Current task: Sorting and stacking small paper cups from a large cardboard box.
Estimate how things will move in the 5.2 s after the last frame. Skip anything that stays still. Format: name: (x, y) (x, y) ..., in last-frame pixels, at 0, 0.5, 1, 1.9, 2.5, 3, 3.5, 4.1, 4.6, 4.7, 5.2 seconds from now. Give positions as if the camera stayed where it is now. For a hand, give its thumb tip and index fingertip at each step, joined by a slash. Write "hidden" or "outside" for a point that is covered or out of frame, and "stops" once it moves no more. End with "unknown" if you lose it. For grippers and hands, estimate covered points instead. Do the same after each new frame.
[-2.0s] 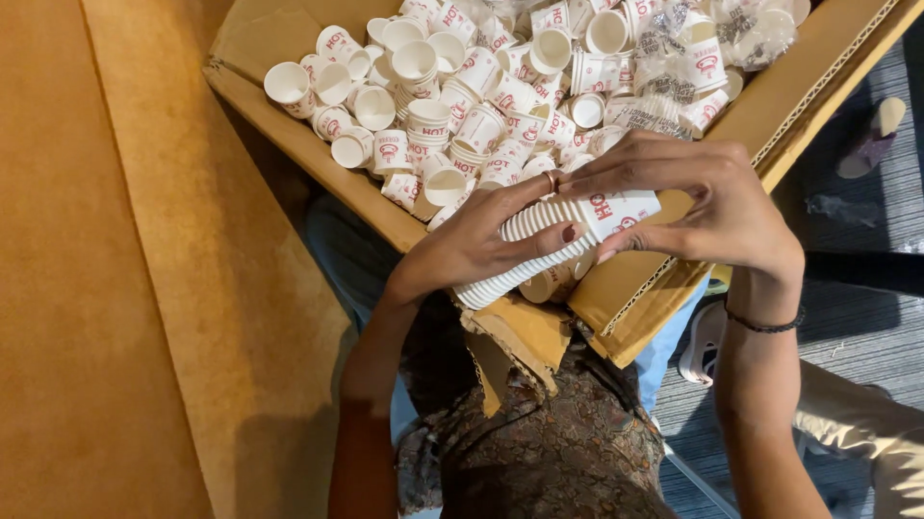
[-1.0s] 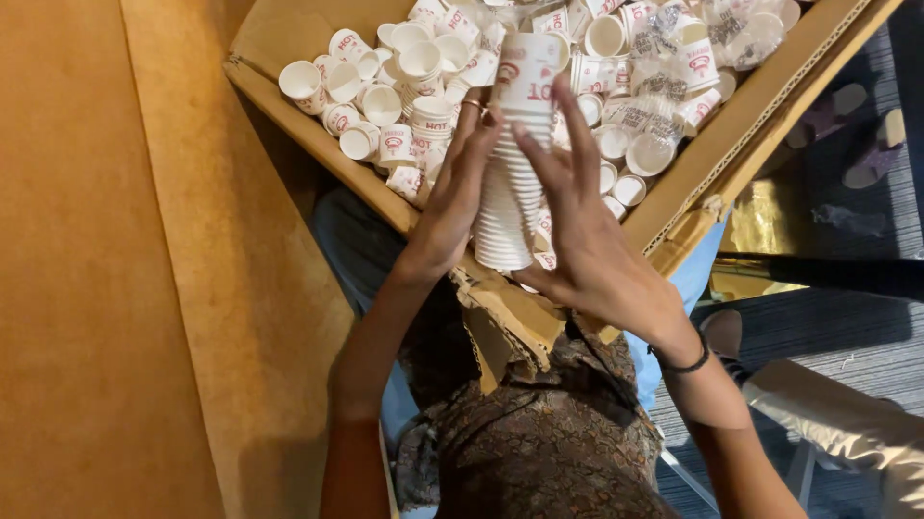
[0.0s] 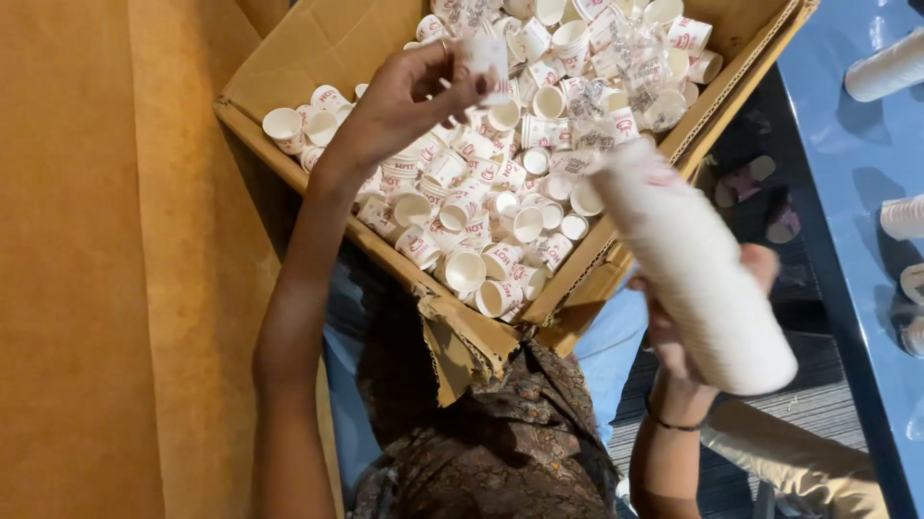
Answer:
tall stack of white paper cups: (693, 271) (768, 282) (752, 282) (635, 306) (641, 315) (660, 353) (608, 357) (582, 341) (517, 364) (523, 361) (546, 359)
clear printed plastic sleeve: (595, 115) (601, 132) (601, 62) (520, 278) (535, 293) (461, 217) (474, 256) (515, 220) (554, 248) (564, 246) (574, 258)
left hand: (466, 74)/(484, 69) (586, 175)/(587, 142) (570, 72)/(557, 65) (506, 255)/(489, 190) (500, 299)/(504, 235) (438, 229)/(458, 188) (457, 233)/(443, 224) (467, 267)/(455, 248) (454, 280)/(459, 250) (452, 282)/(456, 252) (466, 278)/(466, 252)
right hand: (728, 321)/(703, 244) (788, 355)/(816, 288) (779, 338)/(774, 246) (705, 396)/(655, 266) (629, 314)/(651, 280) (654, 348)/(670, 311) (657, 372)/(620, 322) (595, 364)/(598, 311) (552, 392)/(546, 312) (549, 394)/(534, 306) (519, 365)/(532, 290)

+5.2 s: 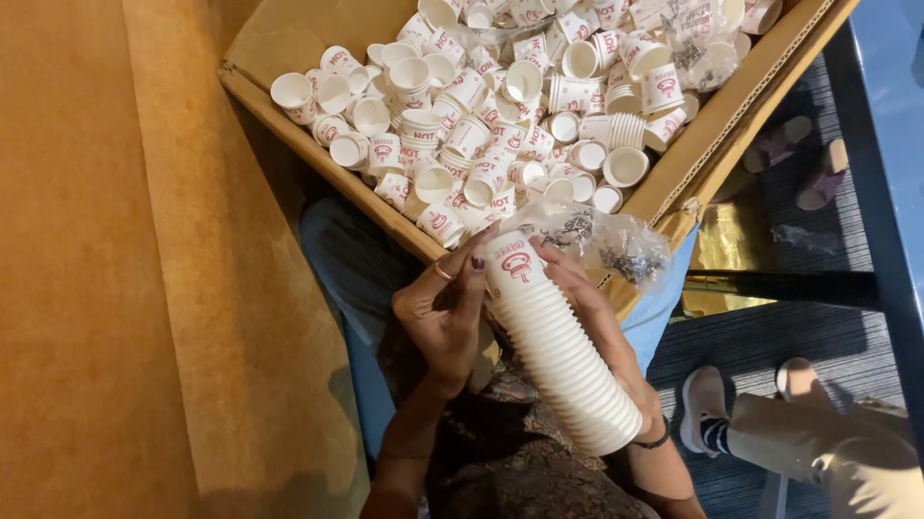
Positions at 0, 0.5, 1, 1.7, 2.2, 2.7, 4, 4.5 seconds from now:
tall stack of white paper cups: (559, 343) (549, 339) (539, 334) (554, 318) (556, 307) (569, 281) (563, 269) (581, 255)
clear printed plastic sleeve: (595, 238) (585, 237) (612, 234) (603, 183) (598, 158) (600, 148) (563, 269) (586, 240)
left hand: (477, 256)/(478, 228) (469, 252)/(474, 226) (475, 248)/(467, 228) (506, 285)/(508, 275) (507, 290)/(506, 269) (522, 300)/(522, 290) (545, 297)/(571, 260) (565, 347)/(579, 341)
right hand: (530, 349)/(547, 270) (541, 374)/(536, 258) (532, 372)/(565, 279) (536, 382)/(615, 294) (537, 377)/(586, 272) (567, 330)/(607, 294) (584, 361)/(588, 313) (591, 373)/(613, 318)

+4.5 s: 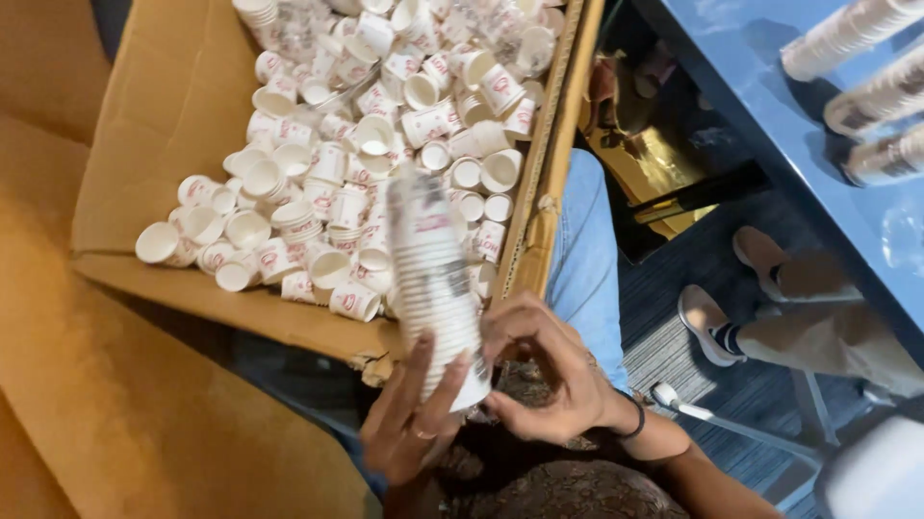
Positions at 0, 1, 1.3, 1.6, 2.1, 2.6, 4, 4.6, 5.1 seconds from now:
stack of nested white paper cups: hidden hidden hidden hidden (295, 228) (316, 267) (307, 237) (285, 242) (298, 244)
left hand: (466, 381)/(468, 374) (362, 450)/(354, 439) (354, 270)/(340, 276) (314, 267)/(311, 255) (296, 254)/(272, 230) (334, 277)/(292, 259) (335, 254)/(270, 223) (291, 248)/(250, 239) (316, 246)/(282, 238)
right hand: (494, 395)/(490, 336) (859, 240)/(853, 247) (718, 160)/(706, 147) (403, 266)/(350, 244) (323, 251)/(309, 204) (411, 277)/(386, 240) (300, 193)/(302, 181) (414, 322)/(365, 307) (440, 321)/(377, 307)

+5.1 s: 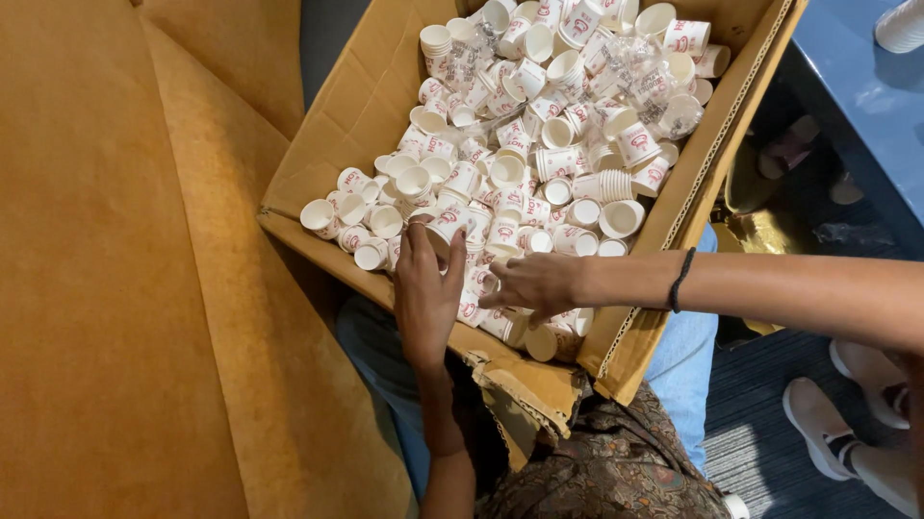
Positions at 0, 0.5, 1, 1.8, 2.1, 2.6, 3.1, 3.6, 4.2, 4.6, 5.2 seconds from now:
stack of nested white paper cups: (445, 226) (470, 220) (462, 234) (379, 228) (384, 225) (387, 223) (400, 213) (472, 233) (493, 237) (461, 236) (463, 236)
short stack of paper cups: hidden hidden hidden hidden hidden hidden hidden (558, 210) (512, 225) hidden hidden
left hand: (462, 231)/(430, 218) (477, 229)/(450, 205) (490, 245)/(455, 214) (396, 240)/(360, 228) (404, 240)/(359, 224) (409, 238)/(365, 222) (422, 223)/(378, 211) (482, 251)/(455, 217) (500, 267)/(468, 201) (480, 249)/(450, 215) (479, 245)/(447, 216)
right hand: (536, 332)/(479, 302) (503, 218)/(481, 162) (497, 233)/(470, 198) (393, 215)/(362, 180) (371, 230)/(335, 208) (418, 222)/(416, 216) (527, 293)/(495, 254) (543, 197)/(545, 182) (518, 238)/(509, 170) (538, 278)/(523, 222) (571, 290)/(540, 230)

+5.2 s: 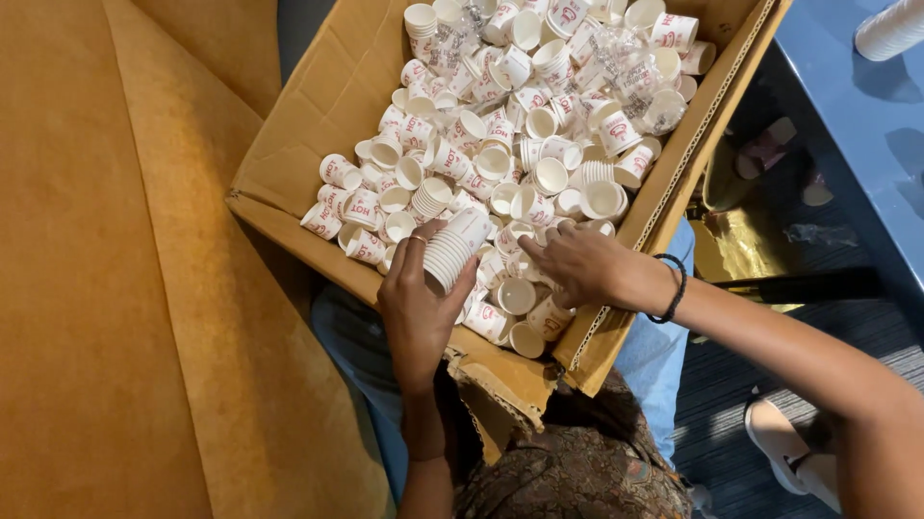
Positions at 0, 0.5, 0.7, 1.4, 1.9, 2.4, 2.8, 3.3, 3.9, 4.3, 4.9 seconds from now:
stack of nested white paper cups: (455, 247) (437, 247) (465, 261) (443, 222) (455, 239) (468, 254) (448, 254) (447, 261) (438, 290) (450, 267) (462, 268)
short stack of paper cups: hidden (560, 171) (543, 205) hidden hidden hidden hidden hidden hidden hidden hidden
white paper cup with red print: hidden hidden hidden hidden (531, 188) (511, 225) hidden hidden hidden hidden hidden
white paper cup with red print: hidden hidden hidden hidden hidden hidden hidden (547, 213) (500, 217) (492, 230) hidden
left hand: (472, 257)/(438, 225) (458, 262)/(426, 216) (488, 272)/(456, 217) (455, 250)/(436, 204) (454, 262)/(442, 216) (453, 287)/(448, 236) (437, 279)/(426, 234) (434, 291)/(424, 242) (419, 313)/(416, 261) (438, 304)/(425, 254) (459, 300)/(438, 256)
right hand: (559, 298)/(529, 238) (549, 213)/(549, 164) (545, 233)/(532, 167) (552, 254)/(538, 204) (526, 213)/(545, 183) (528, 236)/(506, 193) (570, 331)/(533, 293) (563, 230)/(561, 194) (534, 217)/(530, 200) (527, 275)/(509, 198) (555, 314)/(518, 286)

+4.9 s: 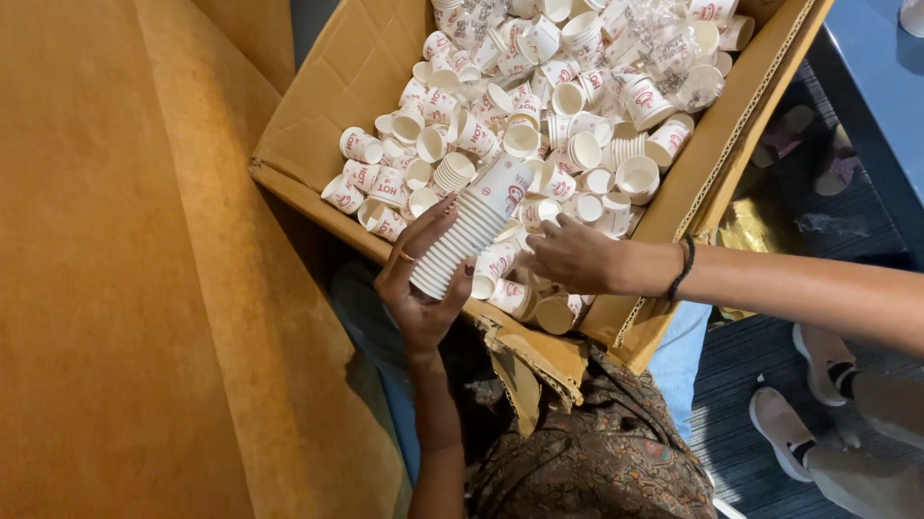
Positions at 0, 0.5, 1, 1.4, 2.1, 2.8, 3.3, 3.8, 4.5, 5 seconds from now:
stack of nested white paper cups: (471, 226) (471, 235) (528, 252) (504, 188) (478, 240) (411, 226) (489, 239) (477, 245) (421, 217) (455, 154)
clear crumpled plastic sleeve: (679, 55) (679, 55) (679, 55) (679, 55) (679, 55) (679, 55) (679, 55) (636, 81) (589, 109) (572, 170)
short stack of paper cups: hidden (605, 99) (578, 218) hidden hidden hidden hidden hidden hidden hidden
left hand: (466, 259)/(447, 213) (462, 272)/(434, 225) (504, 287)/(479, 227) (415, 212)/(448, 162) (434, 198)/(455, 149) (349, 197)/(398, 177) (447, 195)/(452, 130) (432, 182)/(475, 155) (349, 178)/(422, 174) (414, 163)/(452, 126)
right hand: (557, 288)/(521, 260) (616, 123)/(590, 121) (585, 247)/(554, 191) (555, 253)/(558, 190) (522, 273)/(517, 262) (494, 259)/(485, 254) (510, 124)/(484, 98) unknown

